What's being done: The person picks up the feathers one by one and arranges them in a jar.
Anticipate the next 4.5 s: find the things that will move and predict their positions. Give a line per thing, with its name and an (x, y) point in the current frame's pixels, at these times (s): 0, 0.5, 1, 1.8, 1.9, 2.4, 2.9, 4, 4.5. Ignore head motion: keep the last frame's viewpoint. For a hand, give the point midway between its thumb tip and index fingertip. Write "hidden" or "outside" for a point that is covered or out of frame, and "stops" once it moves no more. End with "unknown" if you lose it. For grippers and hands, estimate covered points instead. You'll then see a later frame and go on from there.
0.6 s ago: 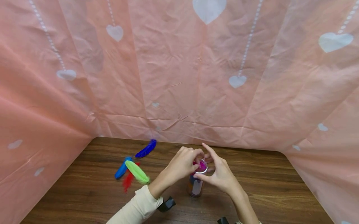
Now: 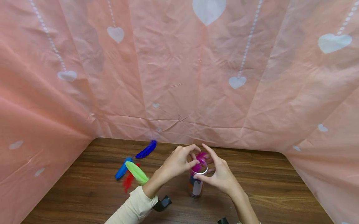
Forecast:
left hand: (203, 158) (200, 152) (189, 156) (157, 152) (154, 151) (149, 151) (146, 153) (142, 156) (143, 146)

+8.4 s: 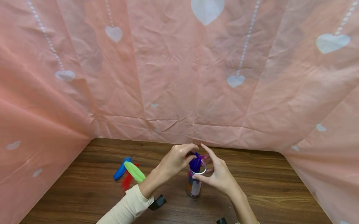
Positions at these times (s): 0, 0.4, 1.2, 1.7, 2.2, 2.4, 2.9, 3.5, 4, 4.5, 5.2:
left hand: (200, 153) (203, 157) (204, 158) (203, 158) (201, 158) (197, 158) (181, 158) (154, 156) (134, 159) (126, 166) (125, 172)

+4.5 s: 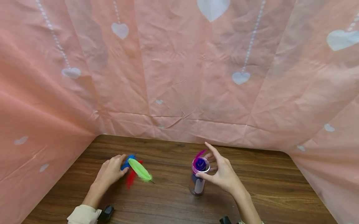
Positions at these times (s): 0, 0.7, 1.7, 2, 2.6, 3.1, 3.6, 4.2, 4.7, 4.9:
light blue feather: (126, 164) (125, 167) (124, 167) (122, 158) (122, 153) (128, 157) (150, 156) (171, 157) (187, 151) (190, 151)
left hand: (130, 163) (129, 169) (121, 164) (119, 156) (121, 144) (128, 141) (144, 139) (163, 138) (179, 136) (183, 135)

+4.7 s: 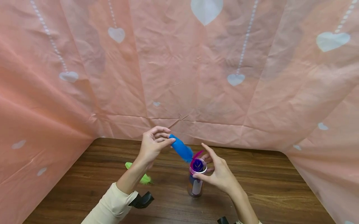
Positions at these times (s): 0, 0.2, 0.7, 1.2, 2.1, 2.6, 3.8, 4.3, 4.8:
light blue feather: (182, 149) (185, 149) (190, 152) (193, 158) (197, 165) (200, 166) stops
left hand: (176, 136) (180, 136) (190, 137) (195, 144) (200, 154) (205, 158) (201, 160) (185, 155) (165, 154)

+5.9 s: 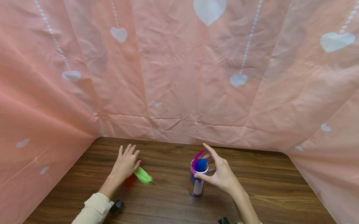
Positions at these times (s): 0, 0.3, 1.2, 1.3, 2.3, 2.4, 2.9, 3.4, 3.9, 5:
lime green feather: (142, 175) (142, 175) (141, 173) (141, 173) (139, 158) (137, 157) (141, 151) (162, 157) (180, 165) (190, 150)
left hand: (143, 156) (139, 157) (135, 164) (135, 163) (136, 149) (136, 148) (147, 147) (162, 143) (172, 141) (183, 133)

